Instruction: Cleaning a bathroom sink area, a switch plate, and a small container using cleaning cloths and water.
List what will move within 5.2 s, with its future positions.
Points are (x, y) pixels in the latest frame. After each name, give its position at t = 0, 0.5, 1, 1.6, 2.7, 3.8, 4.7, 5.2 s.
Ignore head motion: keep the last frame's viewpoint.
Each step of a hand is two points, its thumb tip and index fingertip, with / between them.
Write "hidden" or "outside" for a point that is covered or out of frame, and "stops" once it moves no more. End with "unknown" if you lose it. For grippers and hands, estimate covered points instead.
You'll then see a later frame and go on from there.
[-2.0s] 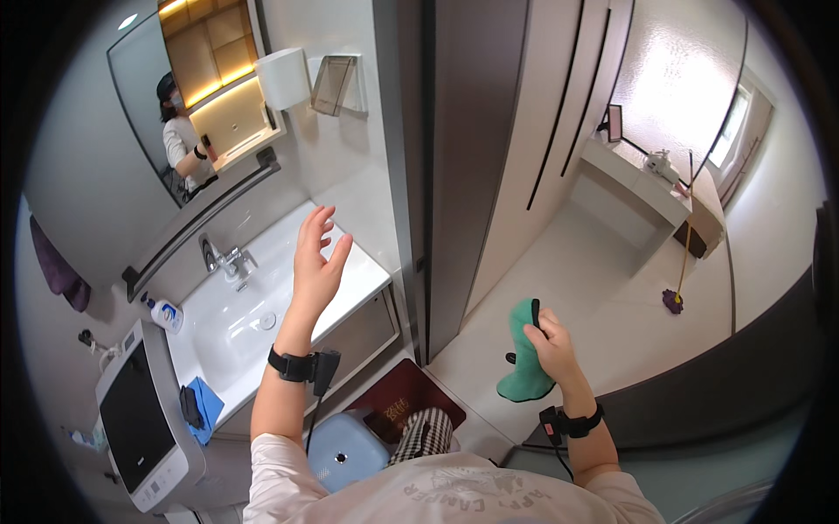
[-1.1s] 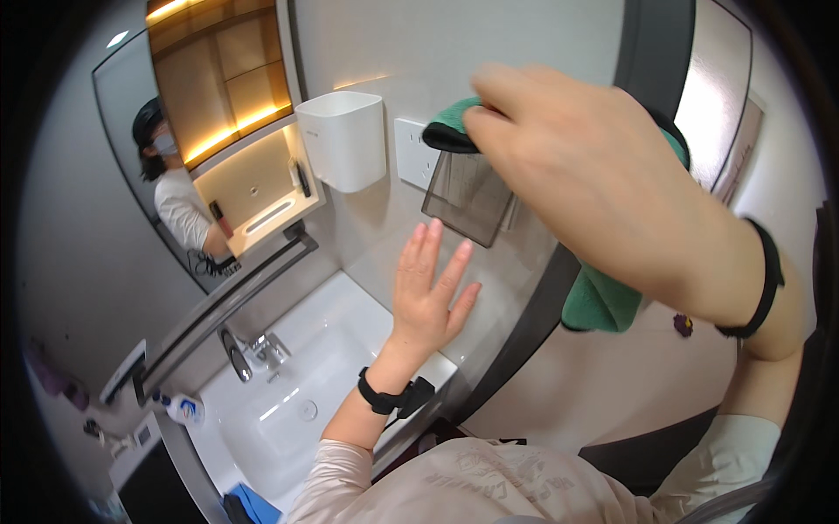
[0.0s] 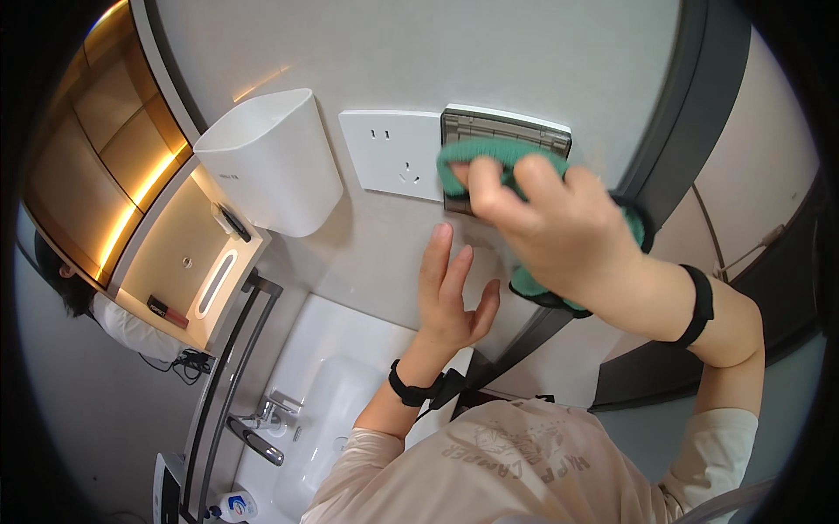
green cleaning cloth: (505, 160) (500, 158) (580, 245) (544, 262) (501, 247) (555, 291) (535, 304) (522, 329)
white divided plastic holder: (271, 162) (271, 162) (271, 162) (271, 162) (271, 162) (271, 162) (197, 173) (352, 318)
left hand: (483, 276)/(465, 242) (473, 289)/(456, 261) (473, 291)/(455, 264) (462, 294)/(437, 268) unknown
right hand: (527, 196)/(510, 192) (533, 224)/(516, 209) (483, 126)/(444, 102) (478, 135)/(430, 96) (391, 144)/(364, 126) (557, 235)/(553, 185) (547, 271)/(544, 232) (513, 298)/(505, 266)

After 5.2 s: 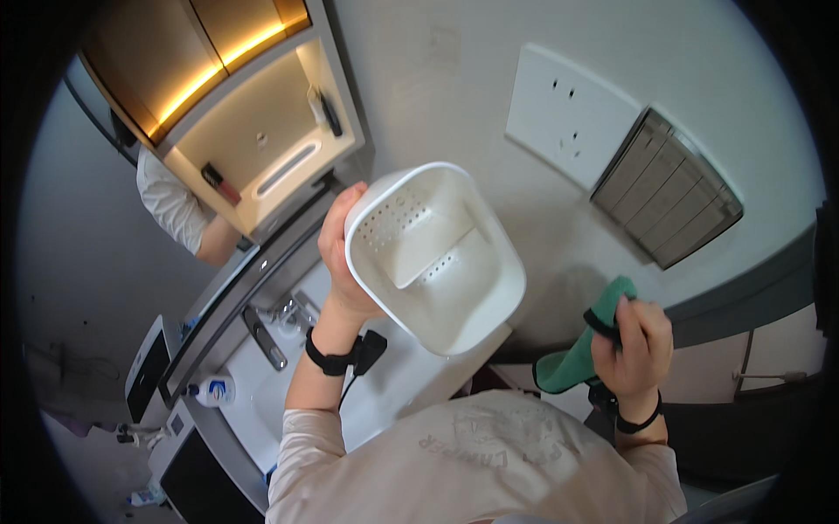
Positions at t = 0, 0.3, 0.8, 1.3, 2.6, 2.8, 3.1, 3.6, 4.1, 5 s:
green cleaning cloth: (583, 343) (547, 344) (516, 346) (591, 460) (400, 477) (350, 473) (380, 338) (335, 291) stops
white divided plastic holder: (434, 257) (411, 262) (407, 258) (456, 328) (356, 407) (341, 402) (330, 393) (323, 381) (327, 374) (330, 369)
left hand: (425, 253)/(355, 180) (423, 292)/(350, 215) (438, 333)/(362, 258) (476, 379)/(402, 316) (349, 415)/(363, 390) (337, 407)/(351, 388) (328, 405)/(342, 389) (310, 393)/(329, 376) (315, 382)/(333, 363) (320, 373)/(337, 355)
right hand: (599, 315)/(614, 284) (572, 308)/(579, 280) (536, 307)/(548, 277) (535, 374)/(538, 361) (404, 425)/(382, 425) (378, 399)/(359, 389) (379, 279)/(370, 266) (312, 311)/(304, 282) (315, 309)/(304, 284) (320, 302)/(304, 281)

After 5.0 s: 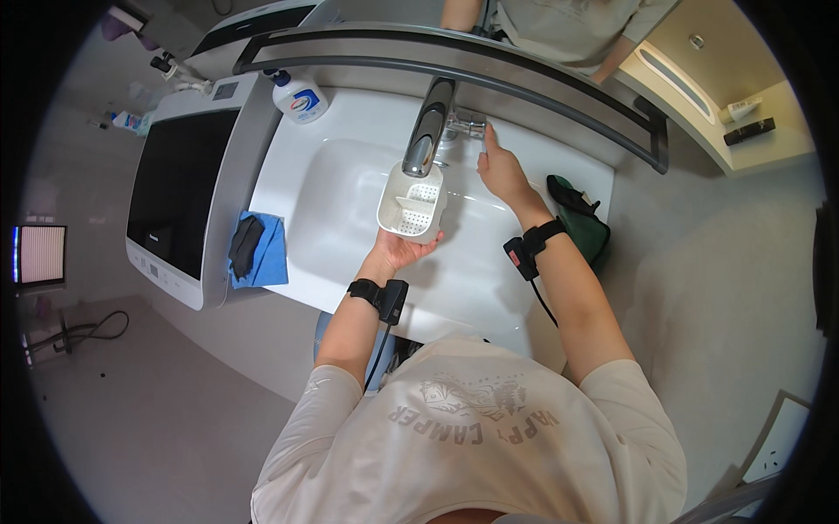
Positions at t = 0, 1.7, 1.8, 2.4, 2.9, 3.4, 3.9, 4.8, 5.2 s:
white divided plastic holder: (412, 204) (409, 214) (407, 214) (399, 193) (407, 197) (403, 200) (416, 196) (397, 202) (394, 202)
left hand: (400, 198)/(432, 204) (377, 192)/(405, 199) (377, 192)/(404, 198) (371, 188)/(399, 190) (375, 181)/(404, 183) (368, 183)/(395, 183) (383, 183)/(411, 186) (364, 180)/(391, 184) (362, 182)/(392, 182)
right hand: (482, 154)/(491, 123) (435, 210)/(428, 204) (433, 210)/(428, 205) (396, 208)/(401, 208) (431, 234)/(419, 222) (420, 247)/(397, 229) (408, 245)/(407, 240) (435, 215)/(435, 214) (425, 212)/(427, 212)

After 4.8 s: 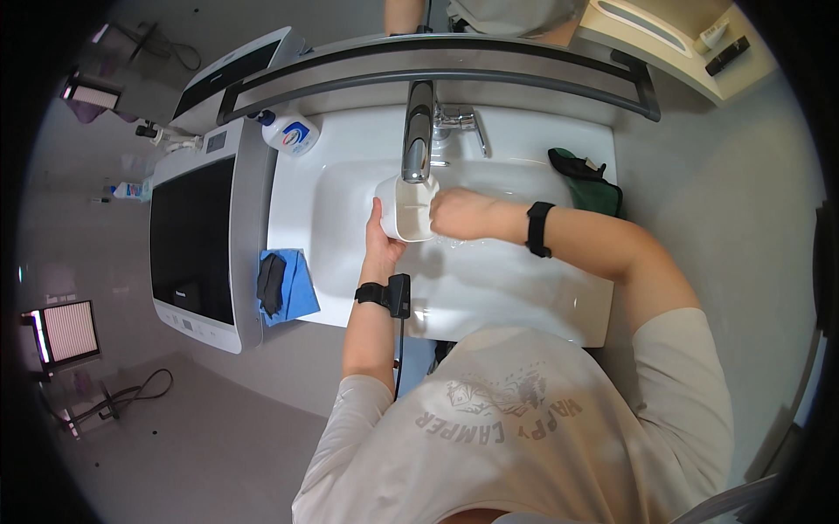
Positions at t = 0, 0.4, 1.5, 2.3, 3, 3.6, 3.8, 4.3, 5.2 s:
white divided plastic holder: (408, 210) (405, 210) (411, 208) (419, 205) (412, 202) (424, 209) (425, 209) (427, 207) (431, 215)
left hand: (371, 195)/(398, 193) (370, 197)/(399, 191) (373, 201)/(406, 188) (388, 194)/(417, 192) (375, 194)/(400, 193) (397, 200)/(426, 196) stops
right hand: (447, 215)/(447, 213) (437, 213)/(439, 212) (444, 247)/(426, 227) (455, 232)/(441, 226) (455, 215)/(447, 215) (442, 178)/(440, 163) (430, 193)/(430, 184) (421, 218)/(420, 206) (437, 201)/(433, 197)

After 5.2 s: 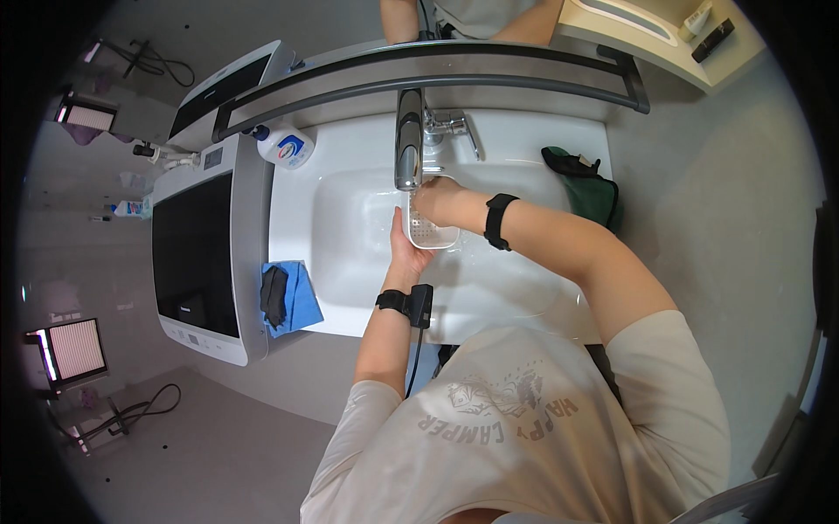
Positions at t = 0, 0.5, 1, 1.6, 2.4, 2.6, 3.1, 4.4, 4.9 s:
white divided plastic holder: (430, 219) (407, 206) (411, 205) (399, 210) (405, 215) (397, 215) (396, 210) (423, 213) (422, 219)
left hand: (397, 203)/(425, 197) (387, 208)/(410, 200) (382, 206)/(415, 210) (378, 208)/(413, 199) (377, 208)/(405, 200) (364, 216)/(391, 210) (365, 218)/(392, 206) (395, 208)/(421, 206) (399, 207)/(422, 211)
right hand: (435, 205)/(431, 201) (444, 219)/(435, 219) (433, 223)/(433, 216) (397, 220)/(413, 213) (417, 229)/(417, 217) (453, 212)/(442, 206) (450, 238)/(441, 227) (463, 208)/(452, 204) (446, 211)/(427, 206)

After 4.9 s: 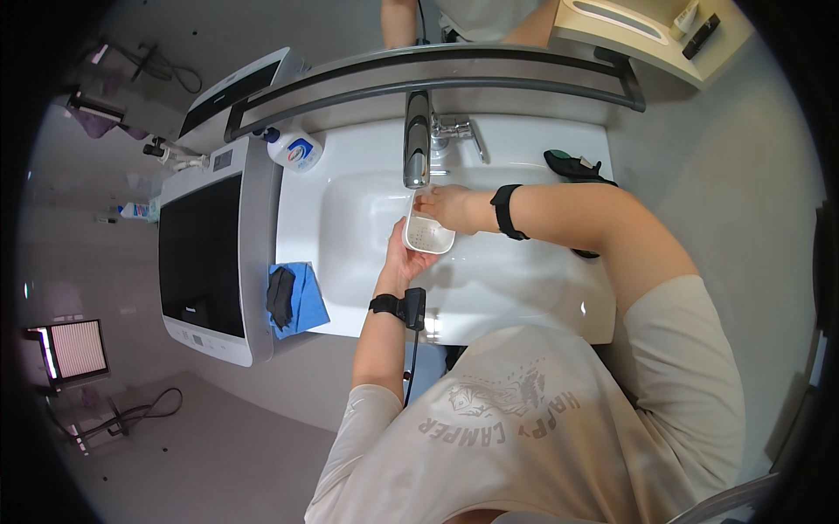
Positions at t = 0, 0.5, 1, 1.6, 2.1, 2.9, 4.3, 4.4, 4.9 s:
white divided plastic holder: (427, 225) (431, 229) (432, 224) (422, 207) (422, 207) (425, 205) (427, 206) (428, 208) (412, 207)
left hand: (405, 214)/(428, 218) (408, 209)/(430, 210) (404, 203)/(423, 199) (404, 213)/(419, 206) (412, 214)/(432, 210) (404, 203)/(402, 195) (389, 200)/(423, 188) (414, 201)/(428, 196) (421, 214)/(420, 192)
right hand: (451, 217)/(432, 212) (436, 191)/(424, 198) (464, 228)/(463, 219) (434, 242)/(429, 228) (403, 232)/(413, 214) (439, 175)/(431, 190) (455, 233)/(458, 233) (456, 232)/(459, 232) (477, 212)/(459, 203)

